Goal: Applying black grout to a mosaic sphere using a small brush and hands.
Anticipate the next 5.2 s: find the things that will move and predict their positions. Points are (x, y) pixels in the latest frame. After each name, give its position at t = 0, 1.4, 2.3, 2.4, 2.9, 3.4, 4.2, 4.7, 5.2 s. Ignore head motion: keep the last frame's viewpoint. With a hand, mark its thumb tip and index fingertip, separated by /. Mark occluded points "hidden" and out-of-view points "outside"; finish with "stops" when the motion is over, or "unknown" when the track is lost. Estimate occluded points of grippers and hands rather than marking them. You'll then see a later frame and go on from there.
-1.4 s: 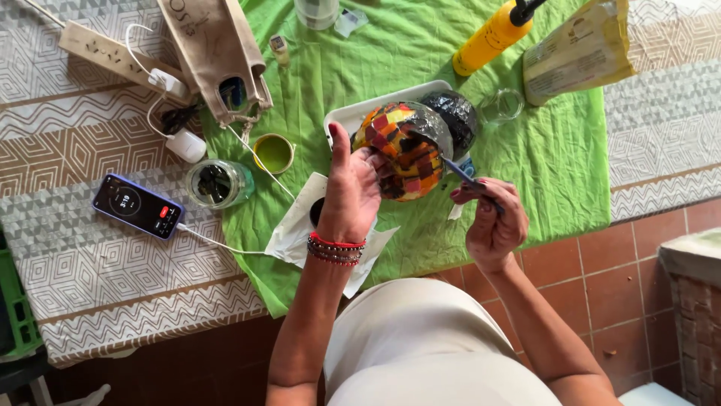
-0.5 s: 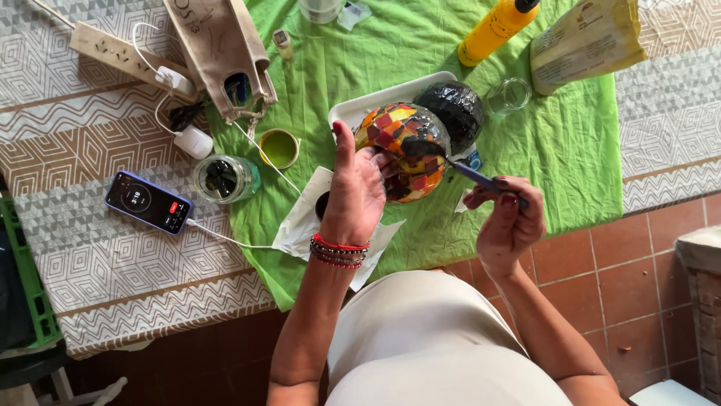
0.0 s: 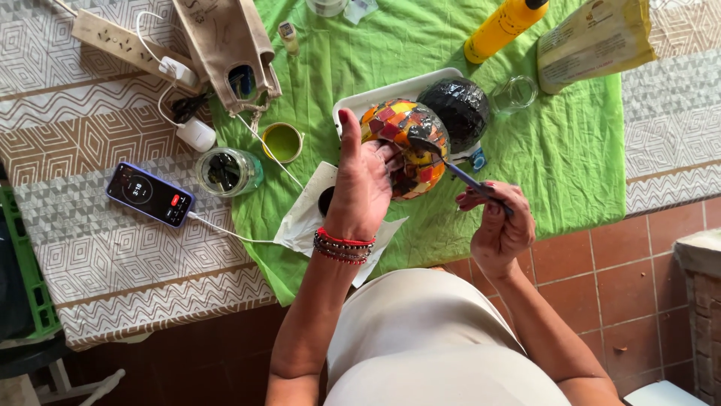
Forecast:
colorful mosaic sphere: (402, 149) (421, 151) (419, 153) (419, 153) (418, 153) (425, 155) stops
blue-handled spoon: (457, 171) (475, 149) (466, 162) (472, 152) (489, 154) (490, 163) (479, 160) (468, 178) (479, 173)
left hand: (339, 110)/(406, 119) (359, 122)/(420, 134) (366, 124)/(424, 135) (366, 127)/(423, 140) (358, 128)/(411, 138) (355, 134)/(413, 144) (359, 141)/(412, 146) (355, 137)/(411, 142) (350, 141)/(409, 145)
right hand: (495, 200)/(486, 189) (535, 163)/(519, 155) (516, 170)/(500, 163) (530, 163)/(510, 156) (548, 161)/(531, 155) (551, 171)/(533, 167) (527, 175)/(514, 165) (520, 182)/(503, 177) (534, 182)/(516, 173)

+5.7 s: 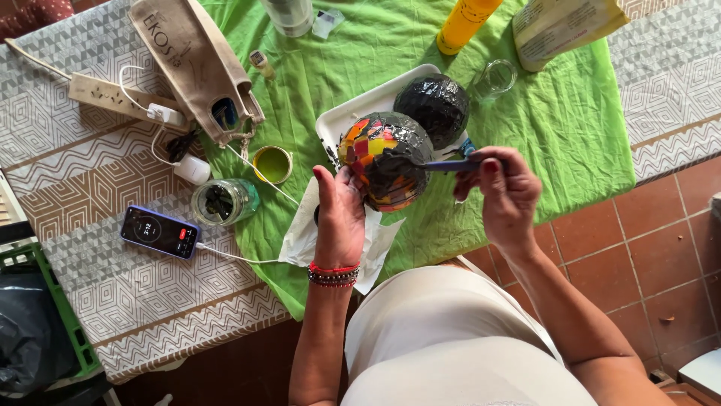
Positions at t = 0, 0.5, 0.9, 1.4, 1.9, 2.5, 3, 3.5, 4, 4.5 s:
colorful mosaic sphere: (386, 160) (375, 162) (314, 134) (317, 142) (316, 143) (302, 143) (302, 145) (316, 130) (368, 146) (378, 148)
blue-handled spoon: (442, 166) (442, 136) (390, 199) (337, 209) (343, 202) (351, 193) (369, 190) (404, 159) (417, 134) (427, 148)
left hand: (308, 163)/(371, 151) (305, 164)/(364, 150) (248, 135)/(313, 111) (257, 147)/(297, 117) (259, 147)/(303, 118) (239, 156)/(294, 127) (241, 156)/(291, 128) (253, 144)/(297, 113) (302, 166)/(349, 132) (309, 170)/(356, 135)
right hand: (491, 161)/(475, 156) (495, 138)/(482, 133) (425, 186)/(417, 185) (343, 217)/(330, 209) (353, 199)/(349, 197) (365, 184)/(357, 187) (389, 178)/(381, 178) (446, 144)/(435, 144) (464, 146)/(450, 133) (463, 168)/(450, 155)

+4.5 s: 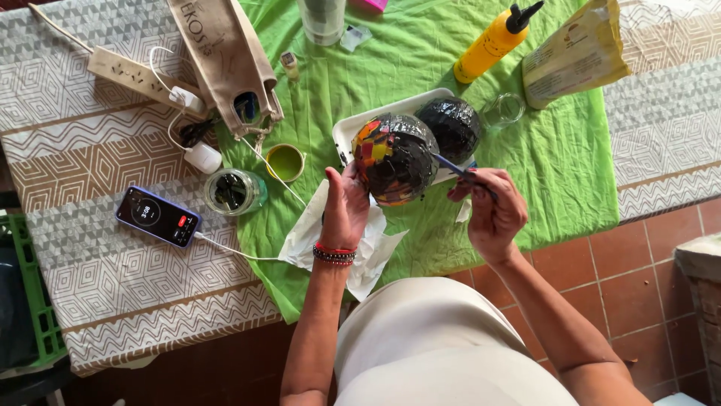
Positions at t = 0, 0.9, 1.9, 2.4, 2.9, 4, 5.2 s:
blue-handled spoon: (446, 164) (453, 160) (424, 173) (428, 165) (449, 155) (421, 179) (419, 174)
left hand: (327, 169)/(374, 143) (327, 172)/(372, 142) (335, 173)/(376, 143) (336, 171)/(374, 144) (334, 168)/(374, 141) (324, 164)/(370, 143) (345, 168)/(379, 143)
right hand: (478, 186)/(466, 173) (477, 186)/(469, 172) (448, 193)/(441, 181) (452, 190)/(445, 177) (473, 181)/(466, 168) (447, 212)/(445, 196) (432, 202)/(429, 193)

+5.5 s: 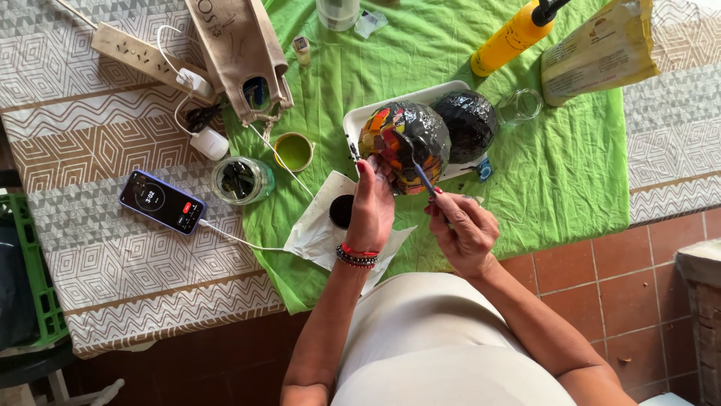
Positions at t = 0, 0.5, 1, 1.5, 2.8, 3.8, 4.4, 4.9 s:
colorful mosaic sphere: (404, 147) (410, 148) (409, 151) (416, 162) (414, 167) (410, 164) (409, 163) (405, 157)
blue-handled spoon: (422, 175) (448, 153) (441, 173) (458, 124) (466, 117) (448, 146) (464, 100) (449, 162)
left hand: (359, 157)/(392, 135) (362, 161)/(396, 137) (355, 166)/(390, 139) (358, 172)/(395, 146) (369, 186)/(392, 161) (369, 173)/(391, 151) (355, 170)/(390, 148) (351, 171)/(385, 144)
right hand: (435, 204)/(433, 196) (454, 180)/(454, 167) (472, 186)/(461, 180) (502, 127)/(492, 121) (509, 84)/(496, 98) (481, 111)/(468, 122) (512, 100)/(497, 100) (473, 181)/(465, 169)

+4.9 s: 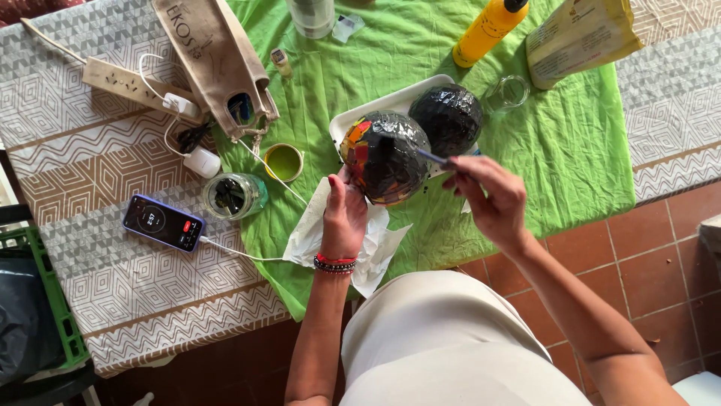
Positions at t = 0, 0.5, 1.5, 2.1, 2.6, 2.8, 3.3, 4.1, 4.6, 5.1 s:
colorful mosaic sphere: (385, 157) (396, 166) (350, 148) (321, 130) (314, 138) (310, 139) (308, 145) (353, 145) (365, 156) (374, 157)
blue-handled spoon: (430, 157) (442, 135) (435, 172) (341, 206) (350, 201) (353, 203) (372, 206) (419, 134) (423, 151) (423, 156)
left hand: (332, 177)/(365, 146) (340, 190)/(373, 157) (305, 163)/(342, 135) (272, 145)/(307, 111) (269, 146)/(303, 117) (265, 146)/(299, 116) (263, 147)/(299, 119) (317, 159)/(342, 138) (334, 163)/(362, 146) (345, 170)/(367, 158)
right hand: (456, 173)/(446, 162) (480, 131)/(473, 123) (469, 180)/(468, 168) (360, 216)/(343, 205) (366, 196)/(358, 196) (369, 196)/(362, 195) (394, 201)/(386, 198) (462, 141)/(455, 131) (455, 164)/(450, 155) (455, 166)/(448, 162)

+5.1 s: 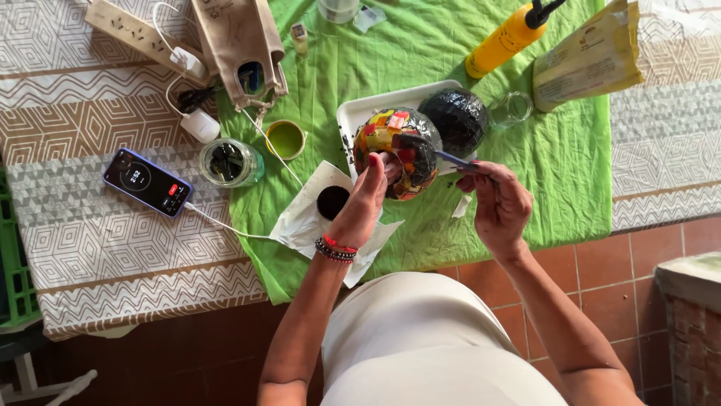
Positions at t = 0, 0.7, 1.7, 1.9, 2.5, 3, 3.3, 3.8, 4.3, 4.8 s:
colorful mosaic sphere: (398, 152) (413, 157) (411, 162) (418, 168) (419, 169) (424, 174) (421, 170) (419, 167) (413, 166) (415, 164)
blue-handled spoon: (448, 158) (465, 158) (463, 174) (466, 161) (466, 179) (478, 139) (479, 149) (459, 161) (448, 166) (455, 157)
left hand: (370, 159)/(387, 153) (381, 162)/(397, 152) (381, 184)/(394, 167) (390, 189)/(405, 169) (374, 191)/(401, 175) (377, 192)/(405, 178) (383, 193)/(409, 178) (392, 188)/(412, 174) stops
right hand: (479, 173)/(472, 168) (496, 172)/(490, 165) (499, 179)/(491, 173) (500, 164)/(492, 158) (501, 181)/(492, 174) (513, 140)/(503, 135) (499, 166)/(495, 150) (472, 182)/(466, 170) (467, 187)/(458, 176) (472, 176)/(464, 161)

